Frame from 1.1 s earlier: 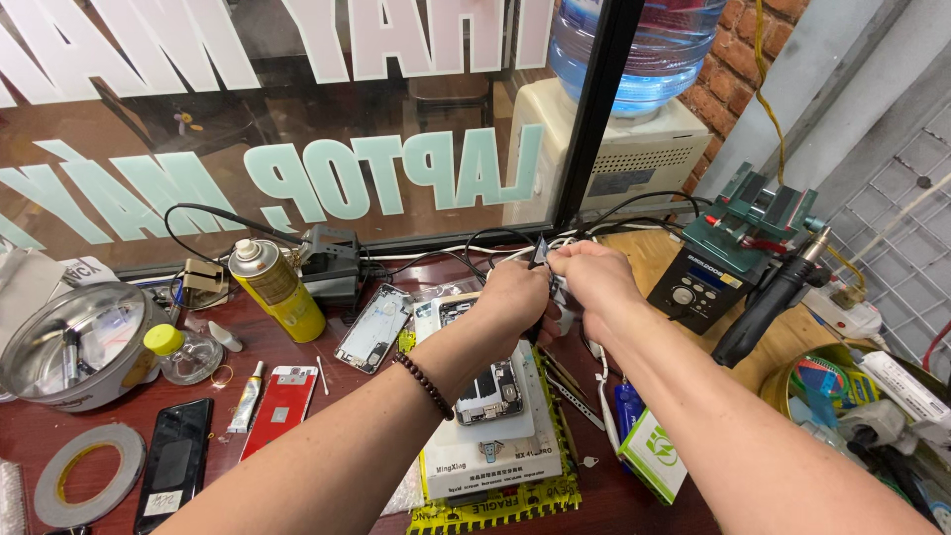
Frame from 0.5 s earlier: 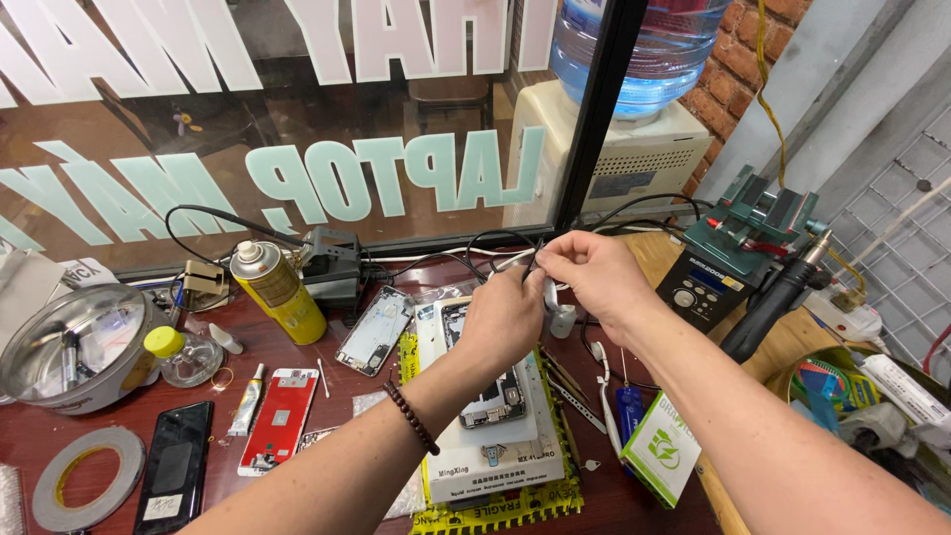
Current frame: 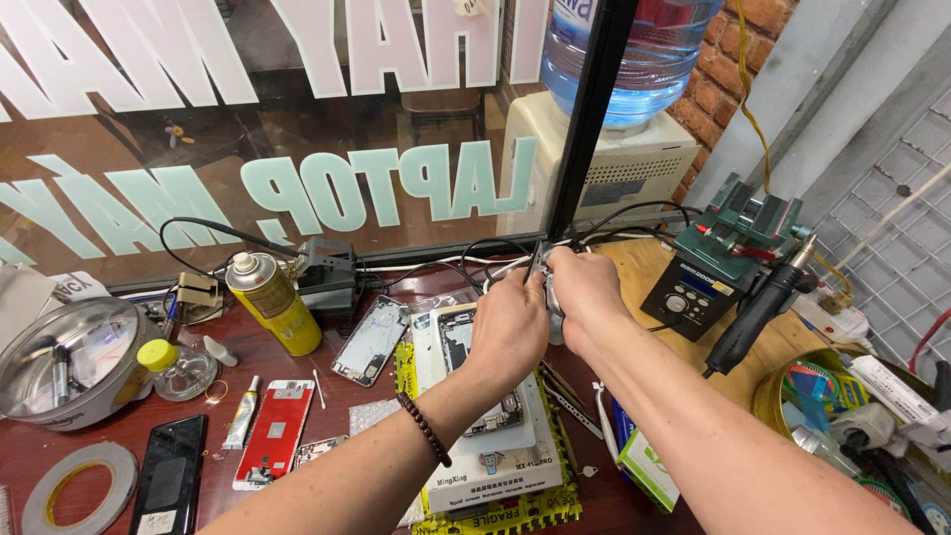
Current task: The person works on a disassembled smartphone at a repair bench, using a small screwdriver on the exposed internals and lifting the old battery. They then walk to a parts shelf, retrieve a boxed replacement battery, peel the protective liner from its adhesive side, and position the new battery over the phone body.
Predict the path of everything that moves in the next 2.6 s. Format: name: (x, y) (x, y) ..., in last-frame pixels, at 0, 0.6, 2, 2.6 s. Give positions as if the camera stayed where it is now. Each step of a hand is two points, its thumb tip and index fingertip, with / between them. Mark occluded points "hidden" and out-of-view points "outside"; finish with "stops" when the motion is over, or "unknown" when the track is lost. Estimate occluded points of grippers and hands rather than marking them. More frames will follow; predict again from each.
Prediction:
black phone screen assembly with silver backing: (535, 270) (513, 258) (535, 293) (519, 273)
left hand: (536, 271)/(538, 286) (519, 251)/(535, 273) (537, 282)/(550, 299) (517, 276)/(524, 294)
right hand: (551, 259)/(546, 270) (516, 251)/(516, 273) (558, 238)/(574, 250) (555, 227)/(559, 234)

